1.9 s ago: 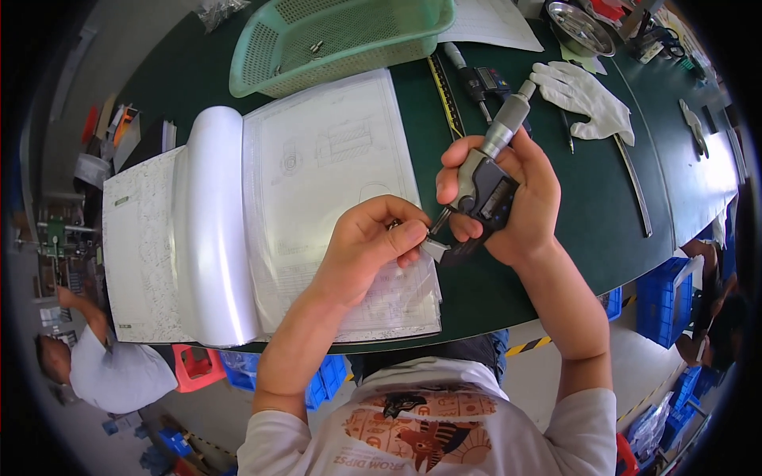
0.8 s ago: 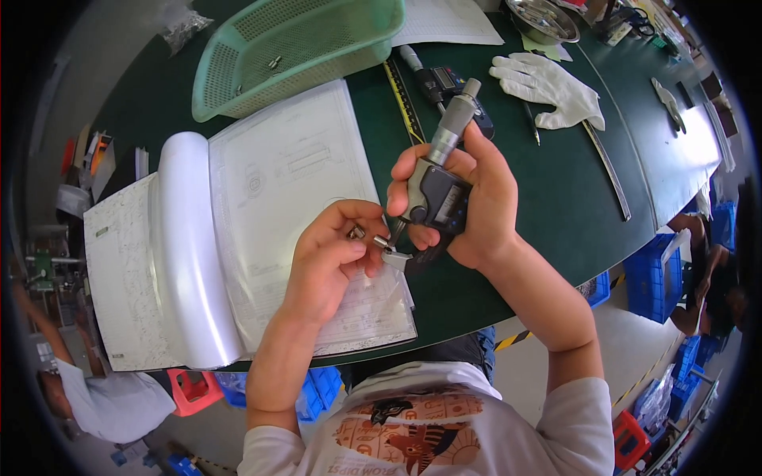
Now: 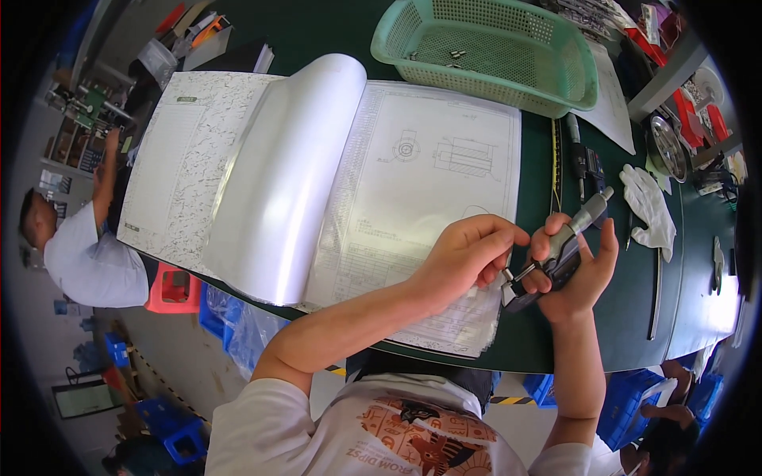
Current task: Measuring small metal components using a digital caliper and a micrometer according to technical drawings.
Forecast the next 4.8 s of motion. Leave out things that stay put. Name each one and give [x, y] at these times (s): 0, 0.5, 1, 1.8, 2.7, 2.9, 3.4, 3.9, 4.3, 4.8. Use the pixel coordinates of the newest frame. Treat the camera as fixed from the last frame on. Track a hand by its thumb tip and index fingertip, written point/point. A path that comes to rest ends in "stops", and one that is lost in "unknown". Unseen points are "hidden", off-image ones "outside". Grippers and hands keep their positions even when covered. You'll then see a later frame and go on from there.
bunch of small metal sleeves: [506, 273] [500, 269] [498, 267] [493, 255] [491, 227] [497, 232] [507, 252] [506, 258] [484, 245] [487, 249]
left hand: [509, 233]/[522, 244] [505, 240]/[517, 242] [501, 243]/[514, 242] [492, 243]/[506, 240] [487, 226]/[510, 220] [491, 223]/[502, 225] [502, 241]/[506, 244] [504, 248]/[505, 249] [481, 236]/[495, 217] [484, 223]/[504, 223]
right hand: [615, 219]/[558, 227] [606, 223]/[549, 229] [604, 226]/[545, 228] [608, 222]/[544, 220] [603, 211]/[545, 215] [608, 213]/[551, 214] [606, 215]/[558, 210] [610, 213]/[557, 214] [609, 209]/[554, 213] [602, 212]/[544, 211]

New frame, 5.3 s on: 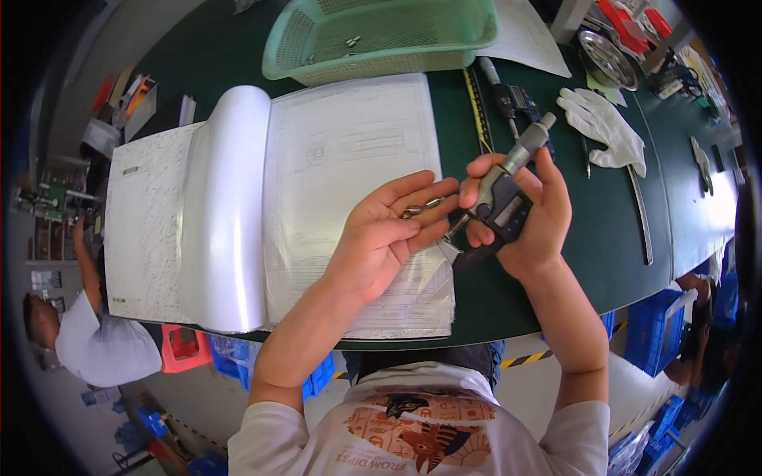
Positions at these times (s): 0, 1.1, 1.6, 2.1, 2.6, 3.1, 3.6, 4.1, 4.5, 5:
bunch of small metal sleeves: [420, 208] [416, 208] [427, 215] [419, 214] [427, 223] [436, 233] [445, 244] [445, 247] [437, 242] [437, 236]
left hand: [416, 221]/[431, 178] [402, 210]/[419, 160] [405, 197]/[428, 156] [399, 184]/[428, 169] [408, 192]/[433, 225] [423, 207]/[441, 210] [434, 225]/[441, 229] [437, 231]/[437, 233] [435, 225]/[442, 226] [429, 230]/[438, 223]
right hand: [545, 149]/[476, 169] [549, 150]/[484, 172] [517, 170]/[470, 188] [482, 208]/[466, 193] [524, 181]/[473, 188] [547, 162]/[481, 176] [552, 149]/[481, 171] [543, 150]/[480, 171] [550, 147]/[483, 171] [550, 146]/[476, 170]

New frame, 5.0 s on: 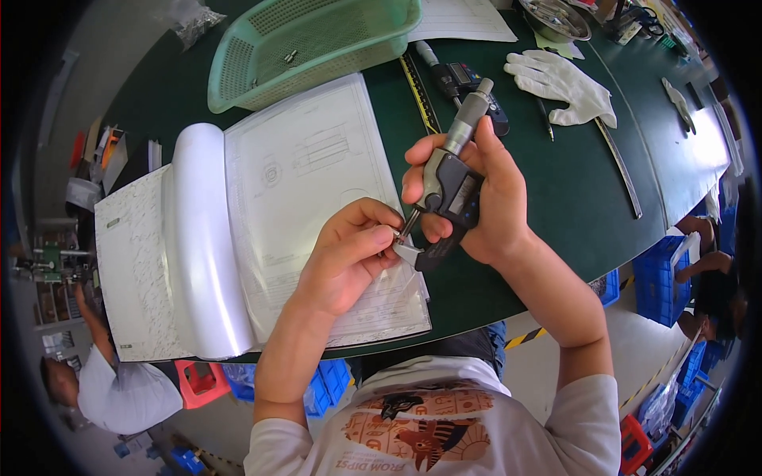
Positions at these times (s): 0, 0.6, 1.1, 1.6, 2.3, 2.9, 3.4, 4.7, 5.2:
gray digital micrometer: [450, 183] [451, 183] [448, 181] [458, 178] [462, 176] [513, 131] [558, 149] [545, 132] [541, 137]
bunch of small metal sleeves: [393, 233] [391, 232] [387, 228] [390, 227] [397, 210] [391, 223] [379, 210] [399, 213] [380, 223]
left hand: [383, 229]/[393, 220] [386, 232]/[393, 221] [386, 232]/[392, 217] [407, 232]/[405, 219] [388, 212]/[398, 204] [383, 208]/[398, 198] [369, 197]/[389, 181] [390, 198]/[408, 188] [370, 207]/[388, 199]
right hand: [493, 116]/[415, 160] [488, 116]/[417, 158] [488, 112]/[414, 162] [506, 114]/[436, 159] [509, 116]/[437, 153] [564, 78]/[495, 85] [542, 117]/[551, 130] [574, 95]/[566, 97] [603, 44]/[602, 35]

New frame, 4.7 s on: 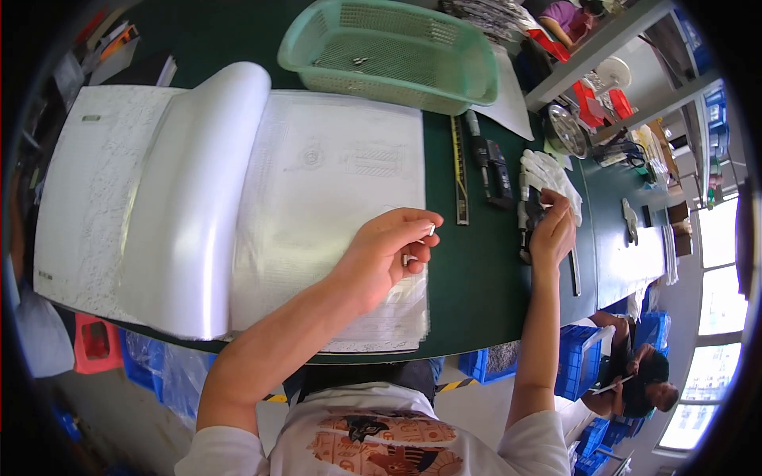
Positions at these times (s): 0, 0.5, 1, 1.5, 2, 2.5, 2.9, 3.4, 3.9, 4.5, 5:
bunch of small metal sleeves: [420, 240] [398, 244] [389, 238] [393, 260] [404, 226] [410, 234] [409, 228] [394, 229] [386, 231] [380, 231] [384, 239]
thin dark thread plug gauge: hidden hidden hidden hidden [451, 213] [435, 229] [429, 231] [453, 234] [441, 235] stops
left hand: [420, 225]/[432, 223] [396, 227]/[410, 226] [378, 229]/[391, 226] [396, 228]/[405, 228] [399, 207]/[415, 204] [406, 219]/[416, 216] [410, 222]/[413, 218] [421, 224]/[423, 222] [417, 234]/[420, 225] [413, 232]/[415, 223] [415, 241]/[417, 230]
right hand: [558, 194]/[548, 194] [587, 163]/[589, 155] [557, 133]/[558, 129] [552, 115]/[552, 115] [458, 215]/[462, 205] [441, 232]/[450, 224] [436, 234]/[447, 230] [440, 239]/[455, 228] [441, 239]/[452, 233] stops

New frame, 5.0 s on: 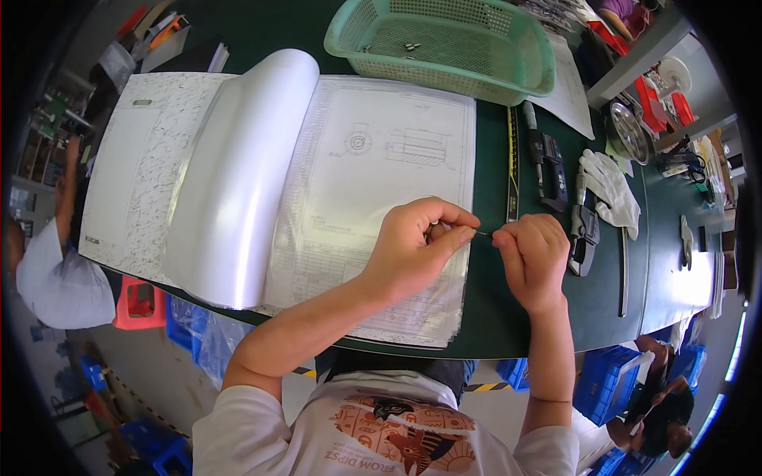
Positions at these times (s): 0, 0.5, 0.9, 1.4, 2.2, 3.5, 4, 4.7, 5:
bunch of small metal sleeves: [433, 228] [429, 218] [432, 220] [429, 218] [426, 234] [476, 243] [477, 242] [481, 248] [473, 237]
left hand: [464, 235]/[468, 224] [464, 221]/[466, 215] [467, 222]/[470, 215] [461, 221]/[464, 212] [462, 229]/[467, 220] [479, 254]/[474, 242] [477, 251]/[473, 240] [478, 254]/[476, 245] [475, 245]/[471, 233]
right hand: [493, 237]/[507, 235] [495, 234]/[511, 232] [504, 234]/[517, 229] [495, 234]/[506, 231] [499, 233]/[504, 238] [510, 226]/[491, 251] [514, 222]/[491, 239] [504, 224]/[484, 249] [499, 229]/[482, 263]

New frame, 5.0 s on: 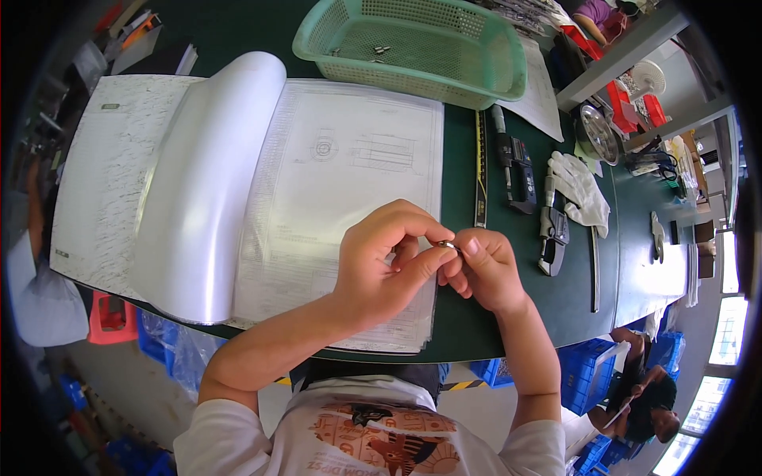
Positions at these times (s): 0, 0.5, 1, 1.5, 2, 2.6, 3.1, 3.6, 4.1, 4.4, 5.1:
bunch of small metal sleeves: [444, 244] [448, 238] [452, 232] [433, 219] [432, 224] [432, 229] [432, 228] [431, 225] [432, 226] [418, 216] [423, 224]
thin dark thread plug gauge: [458, 251] [456, 244] [454, 237] [452, 231] [448, 235] [442, 236] [442, 240] [441, 234] [446, 239] [455, 223] [446, 230]
left hand: [446, 251]/[442, 240] [446, 246]/[440, 235] [448, 244]/[446, 232] [437, 228]/[432, 214] [438, 233]/[434, 219] [436, 237]/[433, 223] [435, 237]/[432, 223] [436, 232]/[432, 220] [437, 233]/[434, 222] [428, 224]/[427, 216] [428, 232]/[430, 215]
right hand: [469, 234]/[453, 268] [465, 248]/[451, 253] [456, 259]/[454, 235] [453, 237]/[445, 233] [449, 249]/[447, 236] [449, 234]/[441, 239] [440, 250]/[442, 234] [445, 245]/[443, 243] [447, 237]/[441, 239] [459, 230]/[448, 236] [455, 238]/[453, 226]

